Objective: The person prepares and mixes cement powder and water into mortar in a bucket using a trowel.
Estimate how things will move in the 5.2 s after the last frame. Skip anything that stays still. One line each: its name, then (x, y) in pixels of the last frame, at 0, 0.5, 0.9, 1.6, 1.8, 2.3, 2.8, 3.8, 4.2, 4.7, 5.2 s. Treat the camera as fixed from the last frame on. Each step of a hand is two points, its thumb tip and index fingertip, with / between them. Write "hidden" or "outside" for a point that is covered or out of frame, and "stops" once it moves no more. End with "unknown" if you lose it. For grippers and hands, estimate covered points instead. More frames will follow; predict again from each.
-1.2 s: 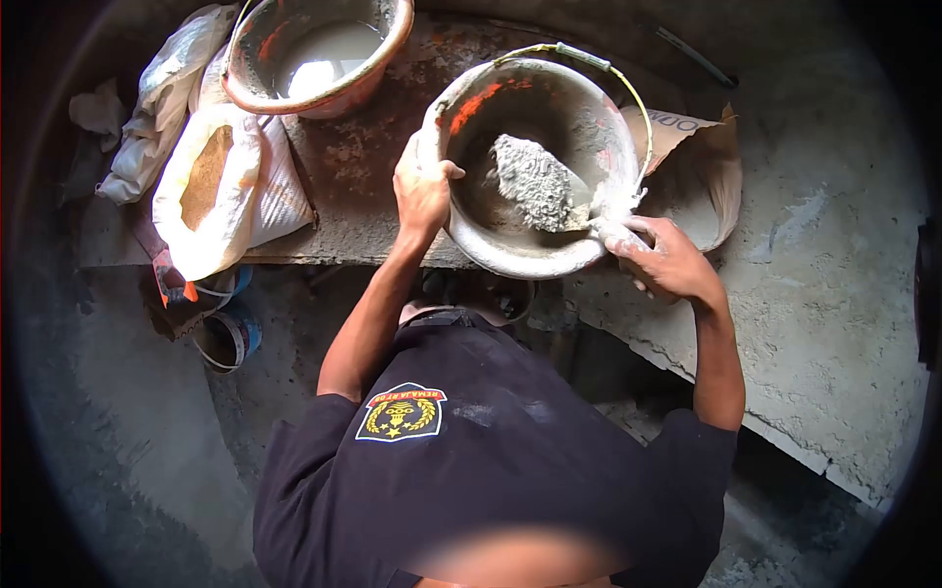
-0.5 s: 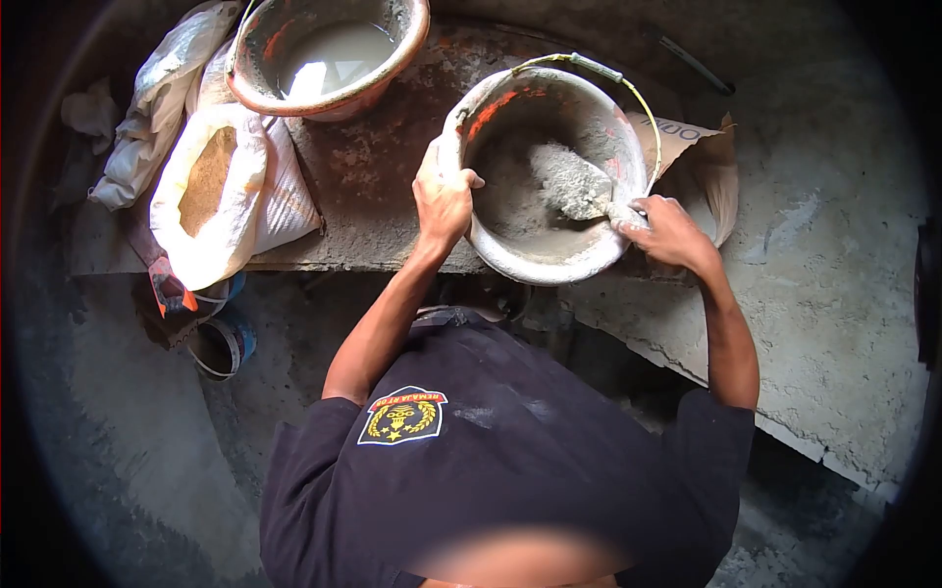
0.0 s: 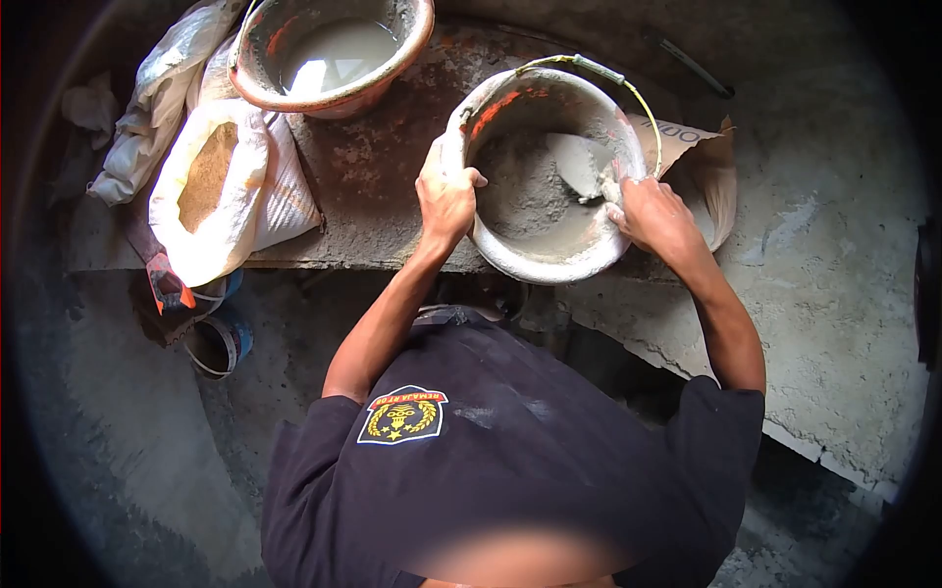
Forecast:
right hand: (617, 210)/(631, 193) (609, 205)/(622, 199) (595, 224)/(614, 219) (623, 210)/(629, 210) (614, 165)/(621, 161) (615, 176)/(617, 178) (608, 179)/(608, 178) (551, 194)/(540, 211) (604, 209)/(585, 229) (561, 212)/(573, 236) (603, 176)/(605, 181)

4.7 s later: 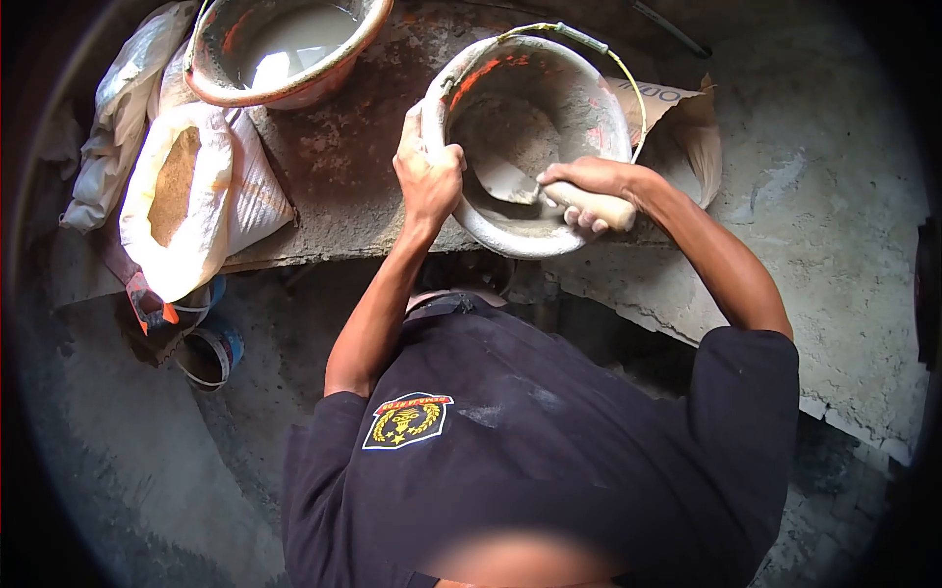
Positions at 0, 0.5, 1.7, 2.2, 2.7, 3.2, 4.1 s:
left hand: (451, 148)/(438, 104) (454, 147)/(446, 97) (491, 125)/(493, 77) (470, 149)/(458, 98) (456, 173)/(443, 118) (451, 158)/(443, 108) (452, 180)/(438, 129)
right hand: (545, 180)/(560, 204) (585, 140)/(588, 145) (581, 208)/(588, 221) (541, 183)/(542, 197) (566, 140)/(555, 151) (593, 180)/(571, 196) (519, 174)/(522, 197)

